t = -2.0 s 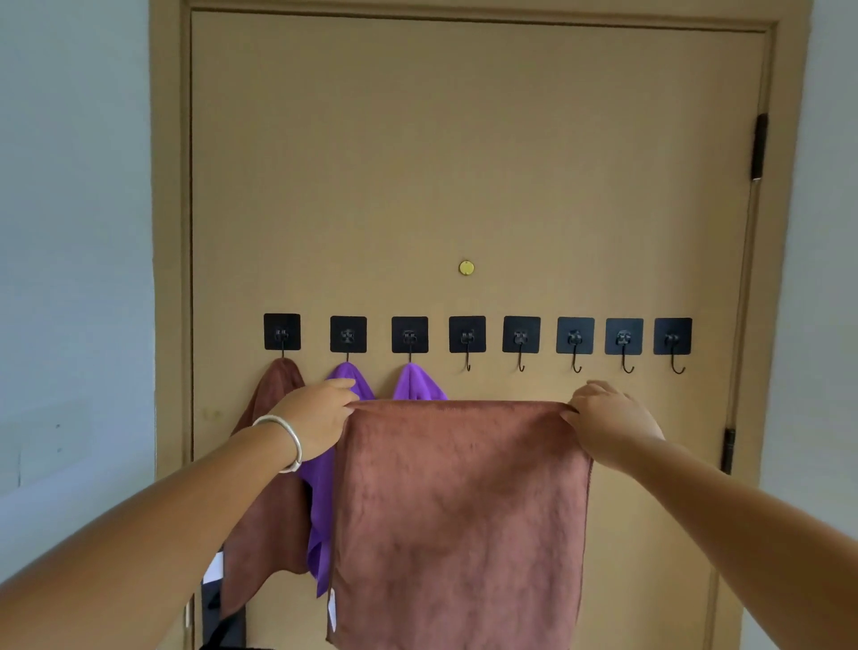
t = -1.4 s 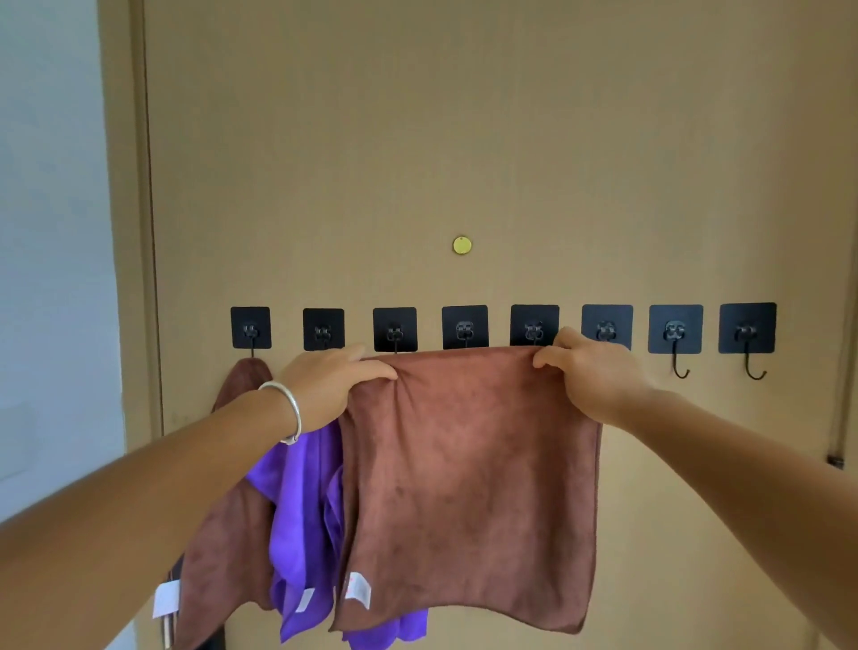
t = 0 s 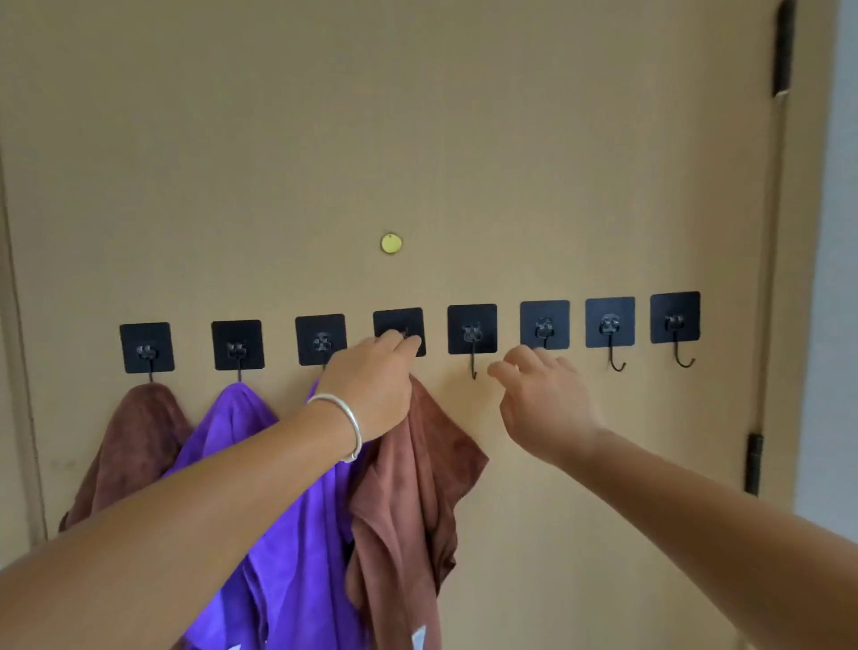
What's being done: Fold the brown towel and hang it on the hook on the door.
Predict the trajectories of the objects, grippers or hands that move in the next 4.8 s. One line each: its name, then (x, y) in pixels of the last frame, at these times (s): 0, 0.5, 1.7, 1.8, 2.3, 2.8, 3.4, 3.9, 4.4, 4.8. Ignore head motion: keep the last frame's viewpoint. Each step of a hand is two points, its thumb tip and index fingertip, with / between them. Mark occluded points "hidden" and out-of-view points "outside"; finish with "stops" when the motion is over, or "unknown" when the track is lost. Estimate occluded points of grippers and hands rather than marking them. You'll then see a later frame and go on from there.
left hand: (403, 362)/(417, 334) (627, 392)/(633, 333) unknown
right hand: (515, 393)/(492, 373) (771, 408)/(742, 346) unknown

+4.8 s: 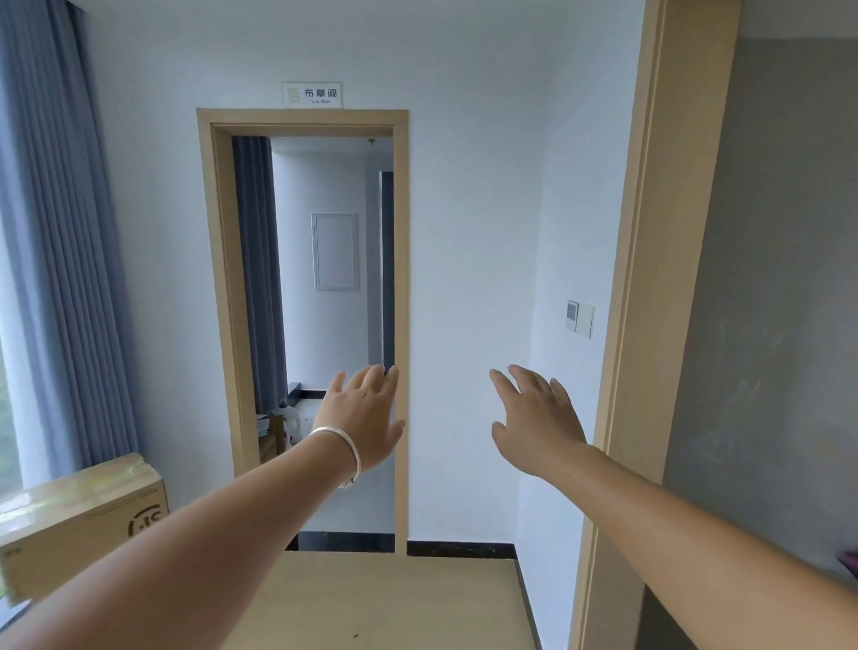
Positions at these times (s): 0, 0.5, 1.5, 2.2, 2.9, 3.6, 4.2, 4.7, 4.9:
left hand: (404, 414)/(395, 358) (411, 350)/(405, 317) (386, 327)/(378, 308) (261, 334)/(247, 317) (118, 416)/(88, 406) (129, 572)/(96, 590) outside outside outside
right hand: (497, 415)/(496, 365) (468, 349)/(469, 319) (424, 321)/(419, 305) (295, 329)/(287, 312) (164, 389)/(144, 378) (143, 523)/(115, 530) outside outside outside

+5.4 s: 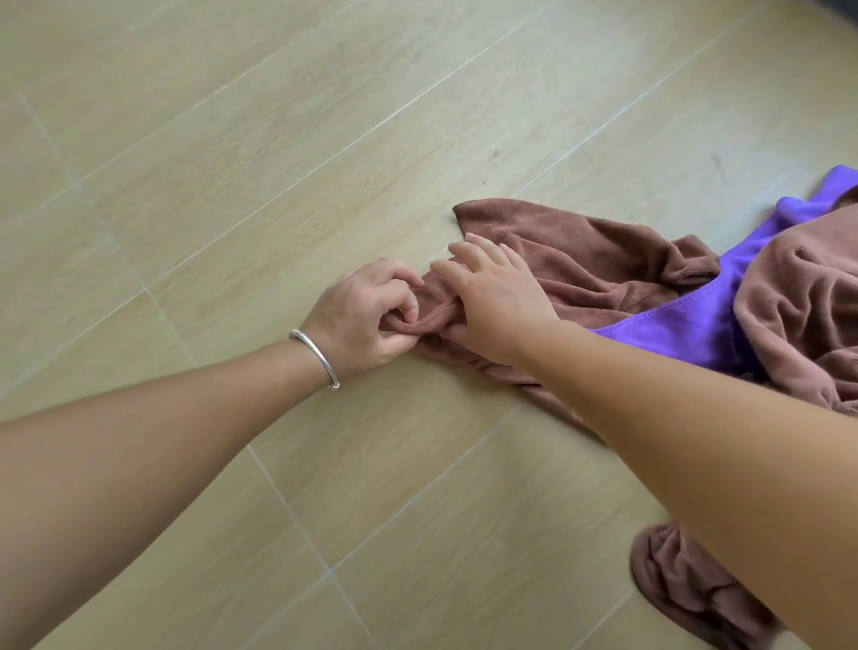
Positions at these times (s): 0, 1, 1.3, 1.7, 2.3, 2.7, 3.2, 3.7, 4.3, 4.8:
brown towel: (543, 281) hidden hidden hidden outside outside (263, 591) (151, 491) (151, 491) (137, 483)

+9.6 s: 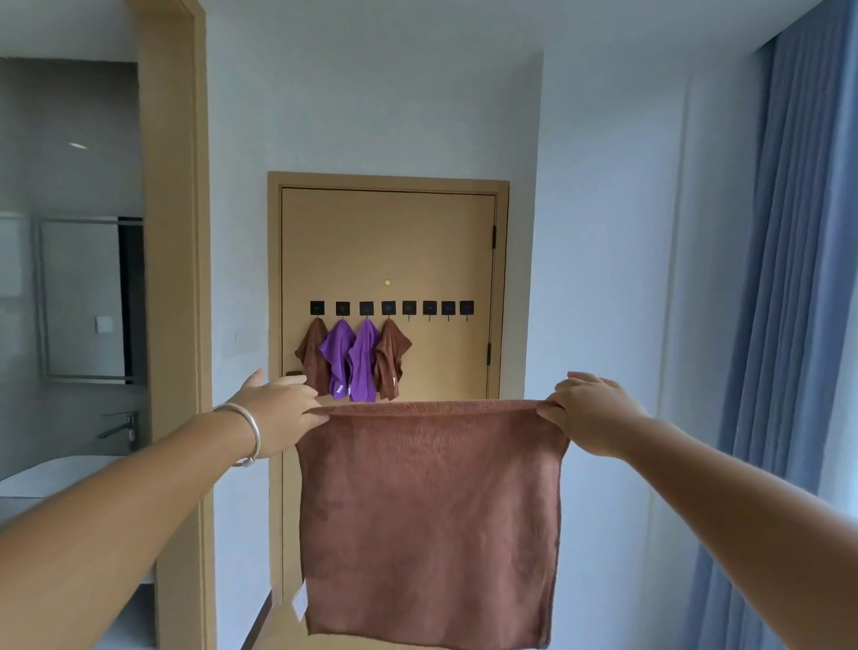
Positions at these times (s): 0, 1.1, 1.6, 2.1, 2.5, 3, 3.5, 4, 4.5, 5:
brown towel: (429, 523) (436, 404) (406, 378) (408, 366) (414, 358) (405, 348) (401, 339) (405, 341) (408, 348) (411, 330)
left hand: (320, 404)/(324, 419) (370, 358)/(364, 366) (361, 343)/(358, 348) (368, 339)/(365, 343) (377, 331)/(371, 337) (376, 322)/(376, 327) (375, 317)/(391, 317) (393, 320)/(394, 323) (398, 338)/(400, 338) (423, 321)/(430, 309)
right hand: (539, 402)/(546, 414) (483, 351)/(486, 357) (452, 340)/(458, 346) (444, 335)/(451, 341) (445, 329)/(451, 334) (438, 324)/(443, 330) (439, 316)/(432, 318) (425, 317)/(422, 319) (415, 339)/(412, 337) (444, 322)/(442, 315)

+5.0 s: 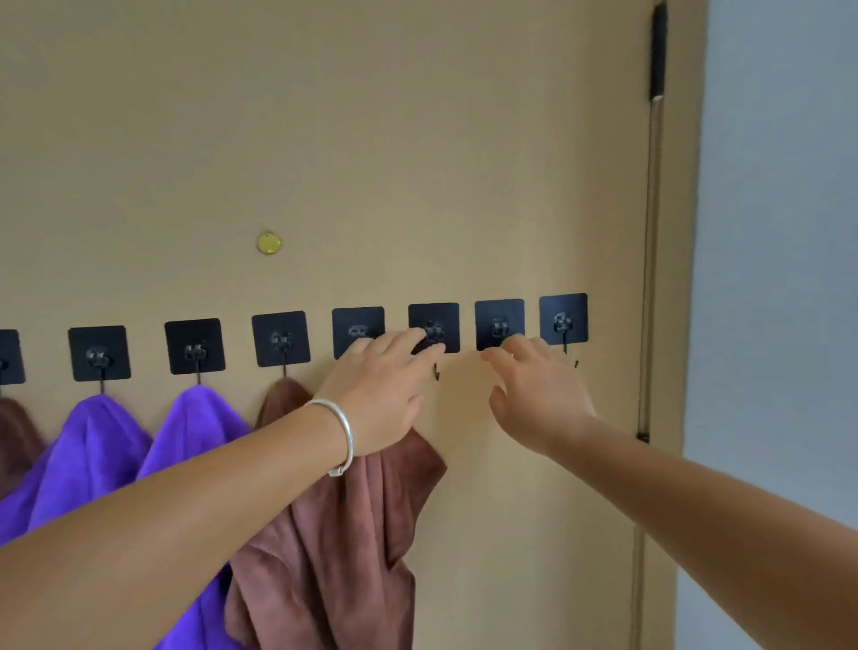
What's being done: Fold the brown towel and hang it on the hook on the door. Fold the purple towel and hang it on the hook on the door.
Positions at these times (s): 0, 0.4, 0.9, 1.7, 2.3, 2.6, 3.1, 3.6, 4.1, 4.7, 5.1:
left hand: (417, 390)/(439, 338) (547, 391)/(565, 333) (772, 471)/(793, 368) unknown
right hand: (499, 383)/(483, 352) (660, 389)/(636, 323) outside unknown

